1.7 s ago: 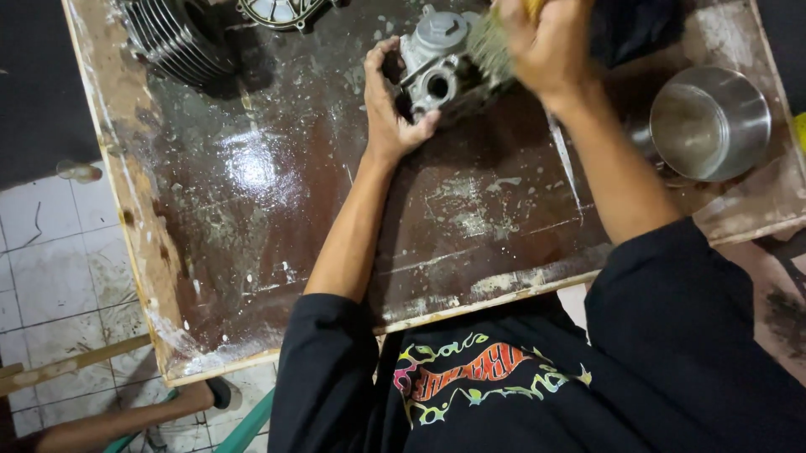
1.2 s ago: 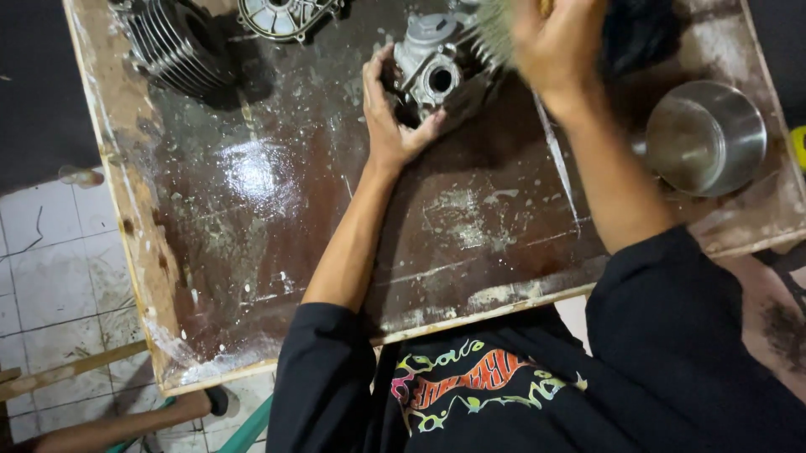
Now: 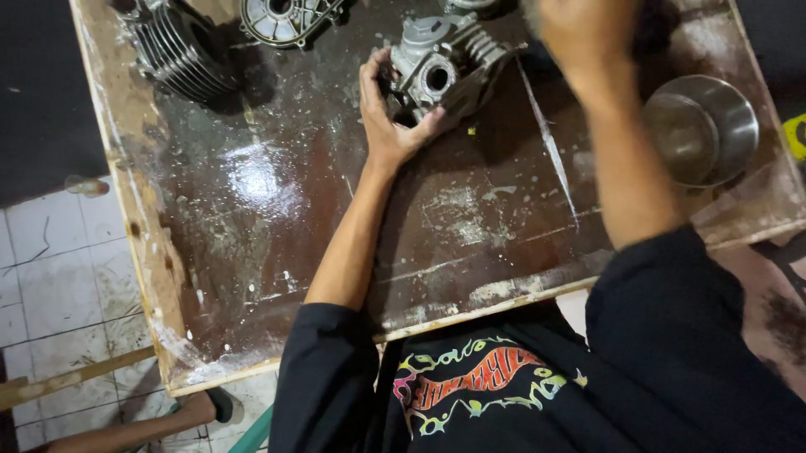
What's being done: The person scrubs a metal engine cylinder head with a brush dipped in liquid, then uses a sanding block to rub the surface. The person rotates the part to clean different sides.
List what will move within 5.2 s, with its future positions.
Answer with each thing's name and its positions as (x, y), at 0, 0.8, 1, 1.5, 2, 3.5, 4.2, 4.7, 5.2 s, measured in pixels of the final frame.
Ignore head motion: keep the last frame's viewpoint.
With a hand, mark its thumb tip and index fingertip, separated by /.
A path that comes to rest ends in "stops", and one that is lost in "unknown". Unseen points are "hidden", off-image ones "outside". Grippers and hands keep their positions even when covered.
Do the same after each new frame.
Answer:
grey metal engine cylinder head: (445, 68) (432, 66) (432, 63) (434, 61) (441, 62) (430, 65) stops
yellow paintbrush with red tip: (549, 47) (700, 139) (695, 132) (741, 145) (625, 93) (492, 62) (464, 49) (470, 64) (451, 88)
left hand: (441, 111)/(386, 54) (417, 78)/(378, 42) (420, 80)/(377, 40) (421, 91)/(376, 39) (416, 84)/(384, 37) (421, 88)/(387, 39) (420, 88)/(384, 38) (431, 100)/(383, 36) (444, 104)/(383, 35)

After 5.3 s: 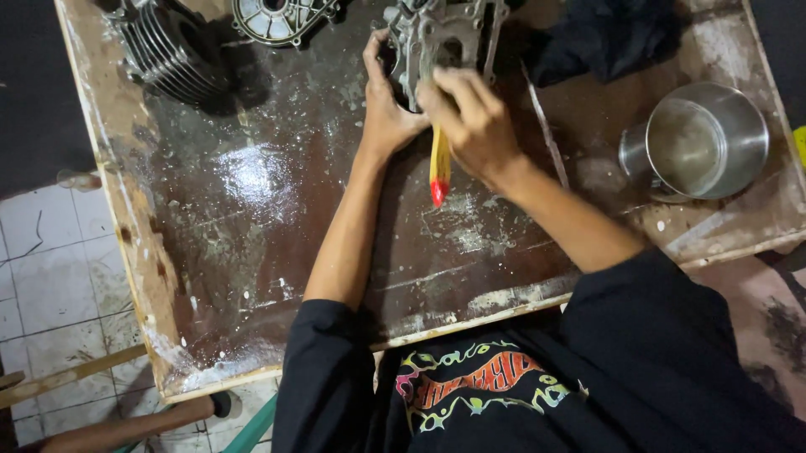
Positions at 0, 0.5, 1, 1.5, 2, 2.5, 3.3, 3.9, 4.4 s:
yellow paintbrush with red tip: (441, 132) (434, 89) (466, 60) (500, 30) (515, 19) (531, 5) (478, 8) (494, 95) (495, 114)
left hand: (449, 99)/(385, 26) (451, 104)/(384, 28) (450, 96)/(384, 29) (447, 97)/(384, 32) (447, 95)/(386, 31) (445, 94)/(382, 28) (450, 95)/(385, 26) (444, 87)/(389, 26) (429, 79)/(387, 24)
right hand: (440, 75)/(436, 67) (414, 57)/(416, 39) (483, 22)/(470, 21) (463, 41)/(458, 29) (478, 34)/(468, 27) (485, 34)/(480, 21) (457, 25)/(453, 14) (471, 67)/(471, 79) (469, 84)/(471, 84)

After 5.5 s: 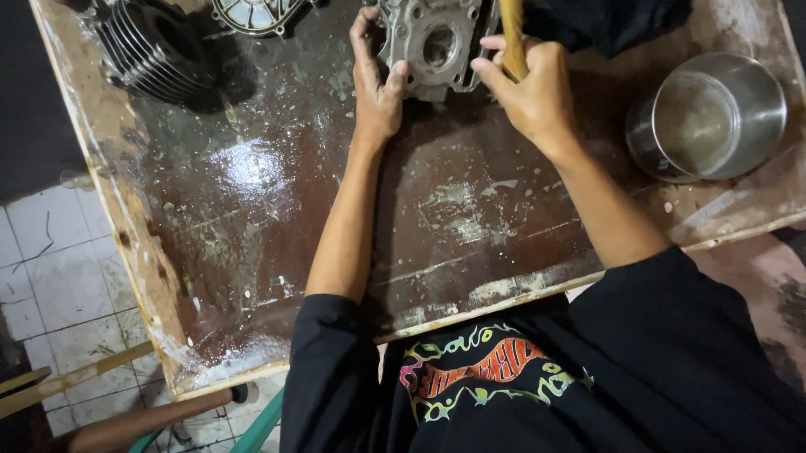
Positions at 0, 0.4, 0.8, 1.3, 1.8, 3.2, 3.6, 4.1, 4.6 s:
yellow paintbrush with red tip: (513, 44) (494, 45) (497, 41) (490, 54) (477, 50) (739, 114) (737, 115) (733, 119) (748, 110)
left hand: (404, 70)/(370, 10) (406, 69)/(372, 11) (405, 68)/(372, 11) (405, 65)/(373, 11) (406, 66)/(374, 9) (452, 60)/(387, 8) (445, 69)/(387, 14) stops
right hand: (477, 63)/(484, 49) (460, 62)/(467, 62) (470, 53)/(470, 61) (468, 71)/(472, 72) (460, 69)/(470, 71) (714, 116)/(725, 101) (715, 117)/(716, 105) (713, 122)/(714, 108) (723, 126)/(745, 113)

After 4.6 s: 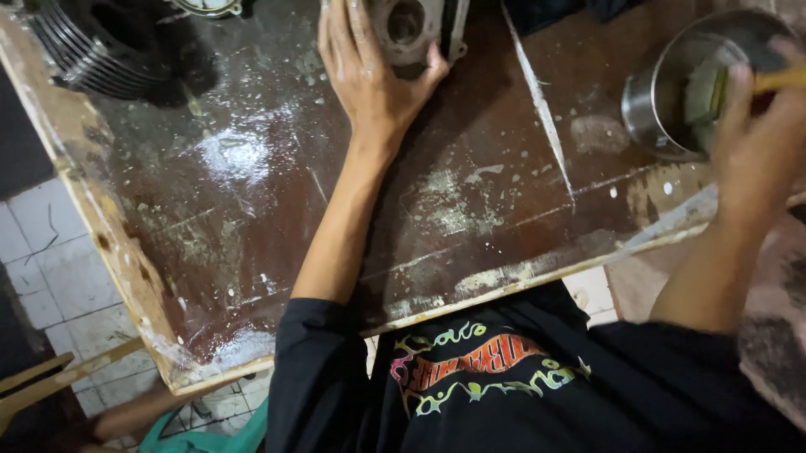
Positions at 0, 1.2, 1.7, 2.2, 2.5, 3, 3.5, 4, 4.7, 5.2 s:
grey metal engine cylinder head: (405, 23) (413, 21) (415, 31) (412, 30) (416, 29) (414, 25) (418, 25) (420, 30) stops
yellow paintbrush with red tip: (763, 83) (784, 30) (723, 36) stops
reddish-brown sanding pad: hidden hidden hidden (727, 100) (745, 109) (508, 41) (444, 56) (445, 62) (445, 70) (460, 66)
left hand: (427, 40)/outside (402, 37)/outside (399, 48)/(339, 6) (400, 48)/(340, 5) (403, 48)/(343, 3) (403, 44)/outside (408, 46)/(341, 1) (411, 46)/outside (413, 49)/(359, 14) (413, 55)/(358, 23)
right hand: (736, 93)/(762, 78) outside (708, 121)/(725, 100) (707, 118)/(701, 102) (725, 120)/(740, 114) (510, 51)/(510, 32) (470, 59)/(457, 46) (466, 47)/(460, 25) (456, 64)/(446, 53) (478, 38)/(489, 41)

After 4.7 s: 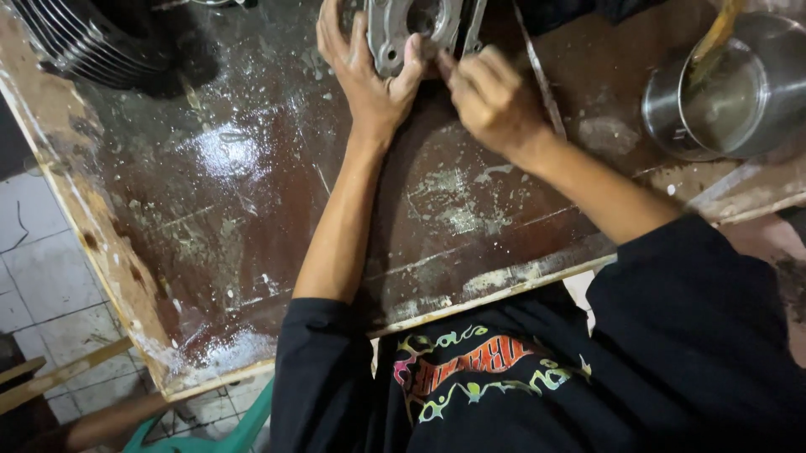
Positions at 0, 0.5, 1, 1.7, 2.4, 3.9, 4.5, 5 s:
grey metal engine cylinder head: (422, 24) (423, 28) (420, 29) (419, 30) (419, 34) (421, 29) (420, 5) (420, 5)
reddish-brown sanding pad: (446, 63) (460, 59) (474, 55) (467, 54) (472, 63) (495, 25) (447, 61) (488, 72)
left hand: (414, 42)/(363, 4) (414, 47)/(362, 12) (414, 48)/(370, 6) (416, 50)/(371, 9) (418, 50)/(372, 6) (409, 44)/(370, 8) (417, 78)/(386, 28) (489, 68)/(476, 46)
right hand: (456, 58)/(447, 45) (479, 31)/(490, 35) (460, 30)/(466, 26) (461, 33)/(472, 45) (468, 37)/(467, 32) (462, 12)/(471, 10) (451, 71)/(452, 48) (473, 85)/(481, 74)

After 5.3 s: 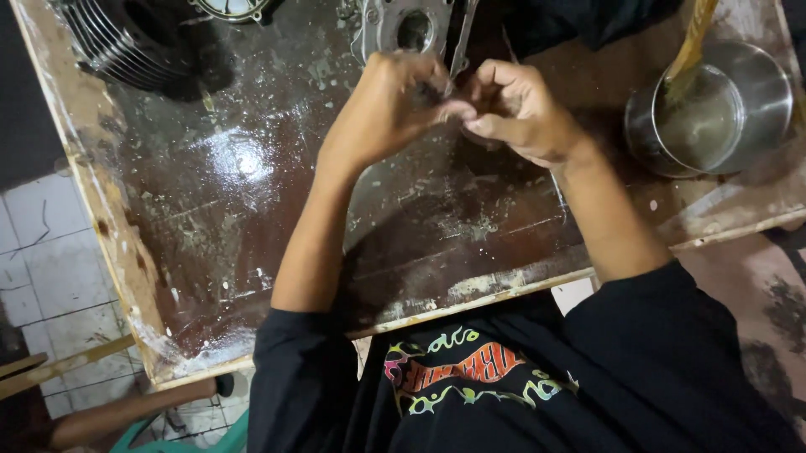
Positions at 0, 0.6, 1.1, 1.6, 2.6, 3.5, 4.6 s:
reddish-brown sanding pad: (467, 103) (461, 116) (455, 121) (455, 120) (482, 81) (503, 15) (395, 35)
left hand: (461, 102)/(445, 92) (450, 116)/(451, 104) (454, 112)/(470, 81) (445, 91)/(456, 51) (461, 98)/(459, 89) (385, 55)/outside (395, 69)/(378, 15)
right hand: (473, 122)/(474, 108) (454, 146)/(457, 125) (466, 139)/(455, 119) (462, 133)/(453, 110) (487, 115)/(481, 84) (514, 1)/outside (406, 49)/(390, 14)

